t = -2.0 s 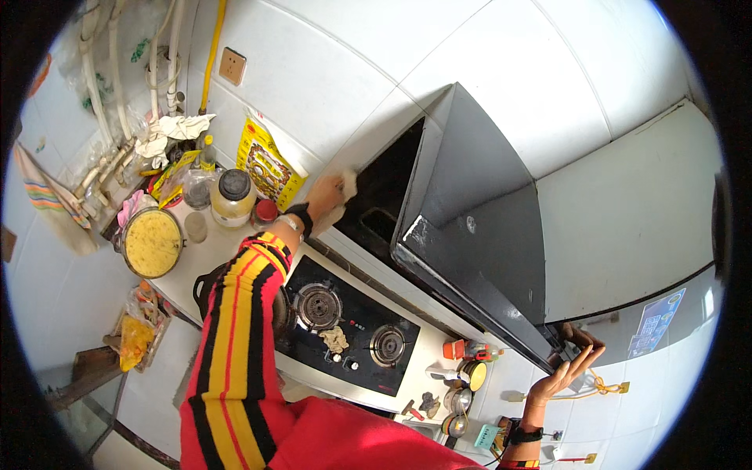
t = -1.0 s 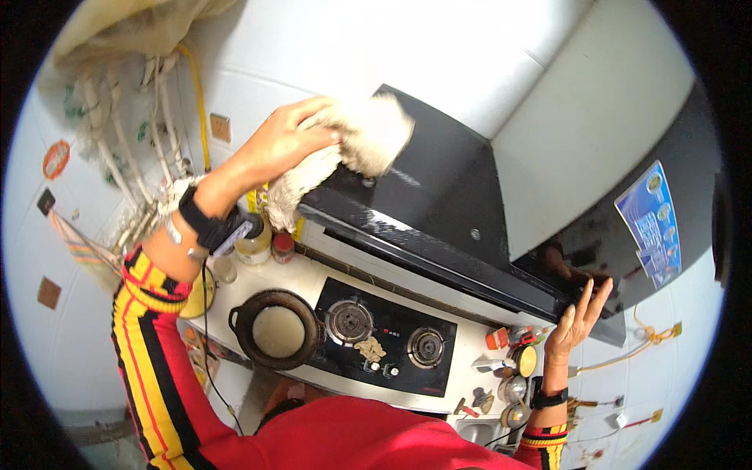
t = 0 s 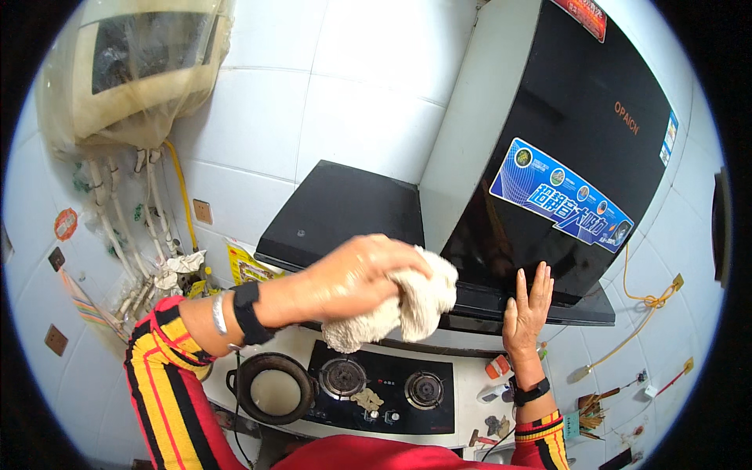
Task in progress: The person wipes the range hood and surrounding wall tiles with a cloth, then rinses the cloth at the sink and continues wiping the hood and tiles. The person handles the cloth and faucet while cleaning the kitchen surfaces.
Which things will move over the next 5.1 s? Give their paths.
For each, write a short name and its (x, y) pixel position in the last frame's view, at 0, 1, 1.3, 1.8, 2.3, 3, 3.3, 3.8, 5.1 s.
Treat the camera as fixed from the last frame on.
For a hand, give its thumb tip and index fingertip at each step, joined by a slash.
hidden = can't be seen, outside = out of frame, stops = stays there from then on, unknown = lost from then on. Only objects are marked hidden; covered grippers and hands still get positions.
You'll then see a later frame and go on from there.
cream cleaning cloth: (399, 300) (367, 149) (336, 200) (332, 178) (333, 29) (401, 40) (388, 8) (430, 5) outside
left hand: (392, 280)/(423, 268) (376, 105)/(395, 106) (357, 177)/(372, 156) (344, 155)/(354, 147) (355, 22)/outside (398, 42)/(418, 25) outside (438, 9)/(449, 4) outside

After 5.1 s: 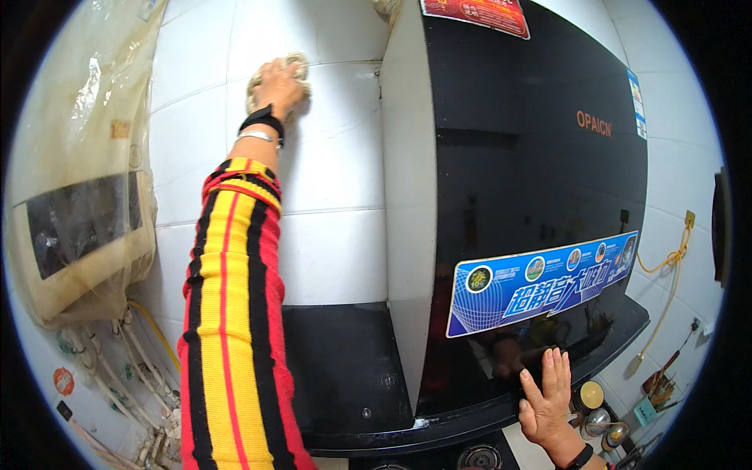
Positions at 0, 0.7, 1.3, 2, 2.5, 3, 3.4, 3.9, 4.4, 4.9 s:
cream cleaning cloth: (280, 85) (278, 79) (305, 67) (310, 62) (307, 57) (322, 60) (337, 150) (327, 149) (323, 265) (262, 275)
left hand: (292, 84)/(296, 67) (299, 77)/(303, 62) (318, 66)/(325, 50) (324, 56)/(326, 46) (320, 53)/(330, 45) (336, 61)/(340, 49) (350, 159)/(369, 146) (338, 167)/(357, 144) (315, 282)/(327, 284) (259, 260)/(267, 240)

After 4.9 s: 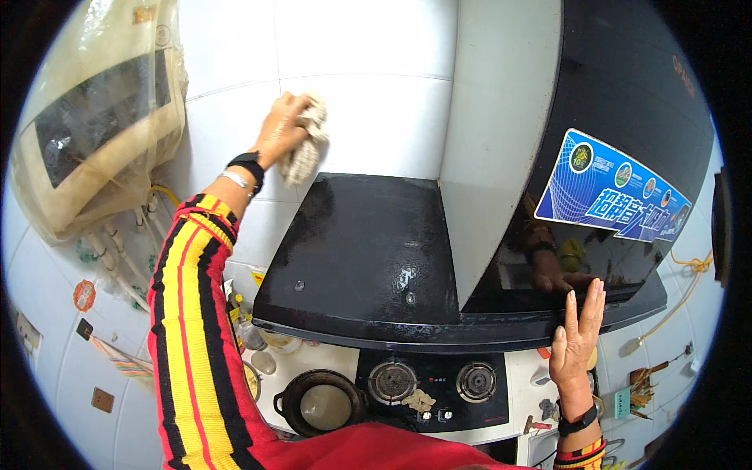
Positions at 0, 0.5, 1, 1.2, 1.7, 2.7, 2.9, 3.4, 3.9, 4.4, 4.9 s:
cream cleaning cloth: (303, 141) (404, 189) (331, 181) (334, 183) (403, 201) (321, 257) (386, 287) (337, 233) (402, 186) (410, 194) (417, 186)
left hand: (301, 125)/(313, 105) (399, 182)/(418, 169) (326, 176)/(346, 165) (338, 176)/(355, 164) (417, 200)/(428, 187) (305, 263)/(338, 248) (372, 298)/(409, 285) (348, 233)/(368, 213) (407, 187)/(403, 174) (420, 194)/(429, 181) (418, 188)/(428, 178)

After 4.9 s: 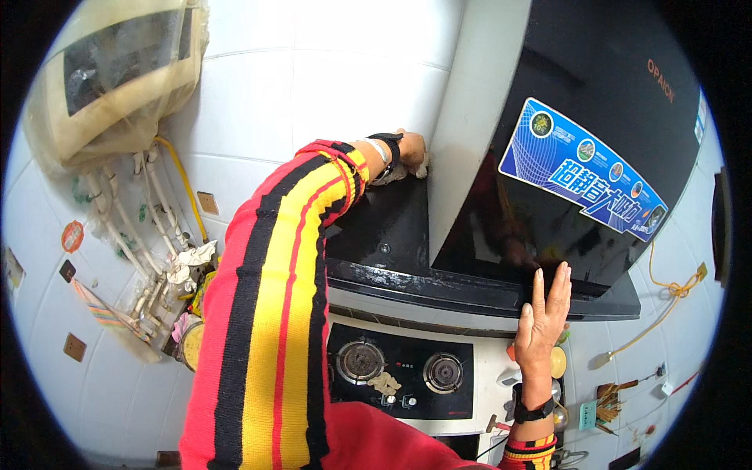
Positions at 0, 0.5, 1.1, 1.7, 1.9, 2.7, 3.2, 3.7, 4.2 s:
cream cleaning cloth: (407, 168) (397, 170) (397, 178) (337, 229) (335, 221) (345, 213) stops
left hand: (407, 167)/(418, 160) (407, 165)/(406, 157) (402, 179)/(420, 172) (327, 225)/(366, 227) (340, 220)/(377, 208) (399, 165)/(420, 164) (372, 155)/(396, 157) (332, 173)/(352, 170) (354, 228)/(386, 201)

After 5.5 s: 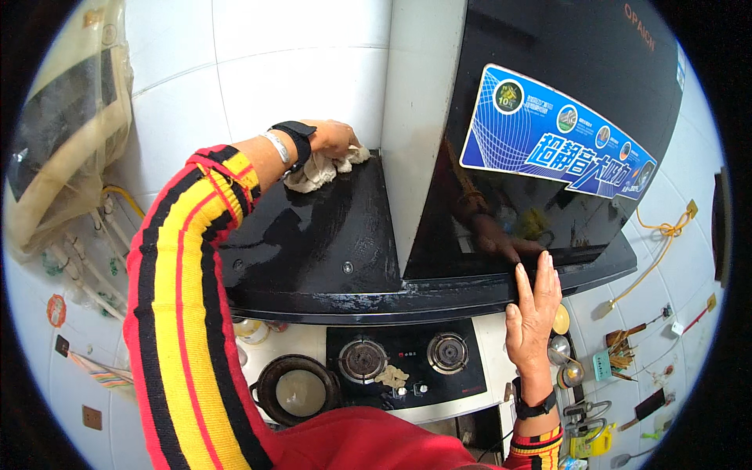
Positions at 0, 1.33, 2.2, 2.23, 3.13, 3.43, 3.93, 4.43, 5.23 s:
cream cleaning cloth: (325, 166) (257, 180) (300, 244) (300, 245) (289, 242) stops
left hand: (338, 154)/(360, 146) (269, 171)/(279, 155) (286, 263)/(329, 223) (284, 263)/(324, 218) (254, 300)/(244, 279) (259, 306)/(247, 290) (258, 305)/(246, 291) (256, 303)/(247, 292) (252, 303)/(245, 295)
right hand: (509, 305)/(519, 265) (508, 300)/(520, 262) (501, 310)/(517, 269) (500, 311)/(516, 270) (311, 130)/(332, 128) (354, 149)/(381, 148) (359, 147)/(379, 145) (362, 143)/(385, 138) (382, 141)/(396, 150)

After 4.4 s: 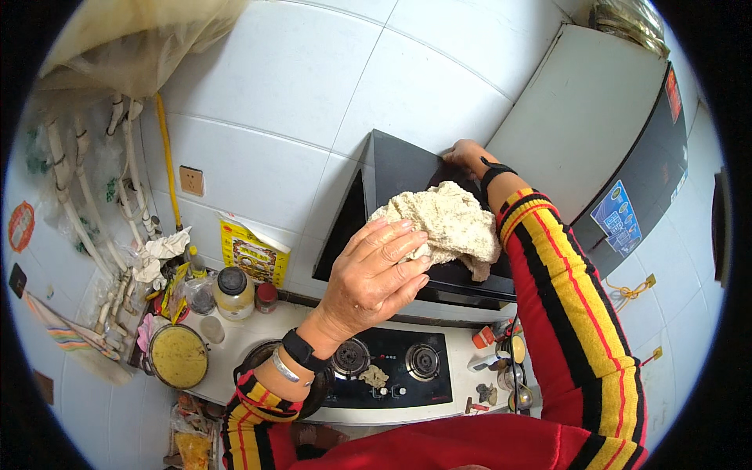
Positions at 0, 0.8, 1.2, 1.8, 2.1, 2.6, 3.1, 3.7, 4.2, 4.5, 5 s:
cream cleaning cloth: (437, 224) (437, 224) (437, 224) (437, 224) (437, 224) (437, 224) (437, 224) (410, 180) (368, 152) (382, 150) (444, 189)
left hand: (418, 275)/(426, 262) (415, 274)/(423, 265) (412, 273)/(421, 264) (412, 273)/(420, 264) (410, 265)/(418, 262) (415, 258)/(420, 249) (460, 236)/(464, 193) (418, 170)/(428, 153) (396, 151)/(395, 134) (414, 148)/(412, 137) (460, 181)/(456, 175)
right hand: (441, 157)/(457, 160) (458, 163)/(468, 174) (456, 167)/(468, 181) (455, 162)/(469, 180) (431, 143)/(439, 152) (496, 210)/(491, 179) (558, 281)/(555, 271) (572, 286)/(562, 282) (576, 287)/(565, 287) (566, 285)/(561, 284) (569, 282)/(560, 283)

